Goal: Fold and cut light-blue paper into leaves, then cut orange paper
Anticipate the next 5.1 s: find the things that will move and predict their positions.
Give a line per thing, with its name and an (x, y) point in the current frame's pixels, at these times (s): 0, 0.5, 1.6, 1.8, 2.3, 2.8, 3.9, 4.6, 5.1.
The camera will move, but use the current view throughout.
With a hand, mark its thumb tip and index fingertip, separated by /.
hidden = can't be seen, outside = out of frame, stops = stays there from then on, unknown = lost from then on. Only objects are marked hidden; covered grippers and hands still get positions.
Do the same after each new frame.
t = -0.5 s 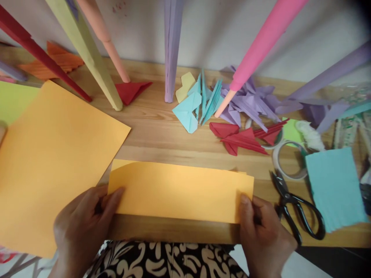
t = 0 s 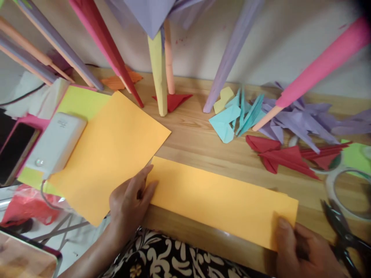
folded orange paper strip: (219, 201) (216, 198) (204, 192) (204, 191) (200, 191) (198, 186) (208, 196) (209, 208) (216, 239)
left hand: (152, 179)/(149, 166) (152, 181)/(158, 177) (150, 178)/(154, 170) (149, 178)/(154, 171) (209, 251)/(231, 245) (229, 264)/(243, 245) (214, 259)/(232, 244) (155, 231)/(159, 216) (141, 255)/(153, 257)

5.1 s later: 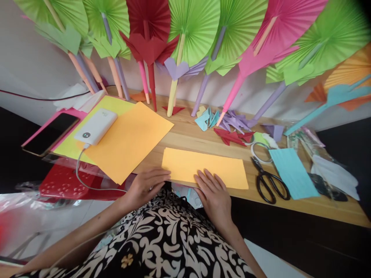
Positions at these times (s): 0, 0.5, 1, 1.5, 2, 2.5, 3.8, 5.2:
folded orange paper strip: (204, 168) (226, 147) (221, 140) (198, 158) (194, 155) (195, 159) (195, 159) (203, 150)
left hand: (163, 183)/(172, 177) (170, 136)/(178, 127) (239, 119)/(238, 103) (215, 143)/(224, 133) (210, 140)/(214, 131) (212, 137)/(208, 142) (215, 137)/(205, 143) (212, 124)/(206, 130)
right hand: (197, 186)/(193, 175) (239, 171)/(233, 171) (297, 159)/(308, 133) unknown

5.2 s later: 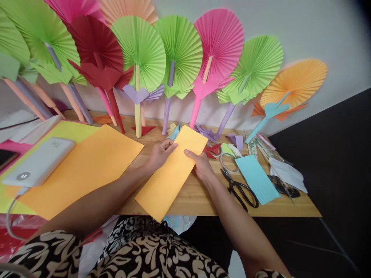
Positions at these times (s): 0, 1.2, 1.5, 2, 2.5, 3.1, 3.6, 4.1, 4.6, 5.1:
folded orange paper strip: (172, 171) (171, 168) (171, 168) (171, 174) (172, 177) (167, 183) (162, 190) (161, 189) (173, 176) (172, 175)
left hand: (177, 144)/(174, 150) (172, 140)/(169, 147) (172, 140)/(169, 147) (176, 145)/(171, 151) (177, 147)/(171, 153) (180, 151)/(173, 156) (186, 159)/(176, 163) (183, 156)/(175, 161) (177, 145)/(172, 149) unknown
right hand: (184, 151)/(184, 145) (192, 147)/(195, 152) (192, 147)/(195, 152) (194, 146)/(192, 143) (194, 146)/(193, 144) (200, 142)/(197, 141) (194, 148)/(196, 153) (199, 145)/(197, 149) (188, 151)/(186, 148) (194, 146)/(192, 148)

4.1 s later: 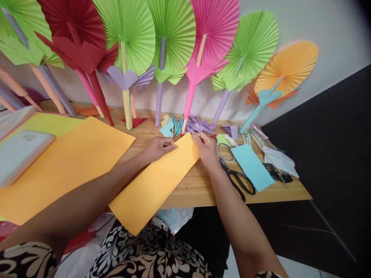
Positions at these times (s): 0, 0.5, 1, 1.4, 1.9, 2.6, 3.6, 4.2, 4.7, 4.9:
folded orange paper strip: (157, 181) (168, 167) (168, 166) (168, 169) (167, 173) (167, 166) (178, 158) (193, 151) (184, 156) (180, 159)
left hand: (179, 146)/(170, 151) (172, 134)/(167, 139) unknown
right hand: (195, 134)/(193, 138) (183, 140)/(181, 138) (190, 134)/(187, 138) (192, 133)/(189, 134) (192, 133)/(188, 134) (185, 139)/(182, 140) (210, 129)/(212, 116) (209, 145)/(210, 150) (202, 160)/(201, 166) (196, 166)/(196, 172)

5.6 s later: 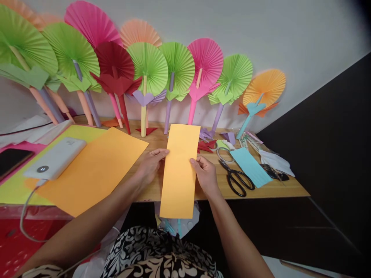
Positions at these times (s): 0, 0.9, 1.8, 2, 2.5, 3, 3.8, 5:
folded orange paper strip: (180, 170) (179, 180) (176, 183) (178, 181) (173, 181) (171, 178) (168, 177) (182, 178)
left hand: (172, 151)/(171, 154) (172, 145)/(171, 147) (176, 138)/(174, 142) (178, 148)/(178, 150) (173, 158)/(171, 161) (176, 160)/(173, 164) (162, 162)/(160, 165) unknown
right hand: (191, 159)/(192, 166) (195, 152)/(192, 156) (193, 156)/(193, 163) (197, 155)/(195, 162) (210, 150)/(211, 142) (194, 156)/(193, 162) (204, 164)/(202, 167) (195, 166)/(195, 171)

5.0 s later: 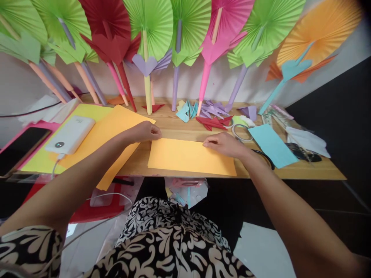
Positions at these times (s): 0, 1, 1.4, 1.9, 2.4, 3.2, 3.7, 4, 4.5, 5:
right hand: (205, 144)/(205, 149) (169, 166)/(166, 158) (161, 166)/(160, 156) (162, 162)/(161, 155) (161, 162)/(161, 155) (160, 164)/(161, 156) (159, 165)/(160, 156) (164, 161)/(161, 158) (167, 161)/(162, 160) (169, 165)/(163, 163)

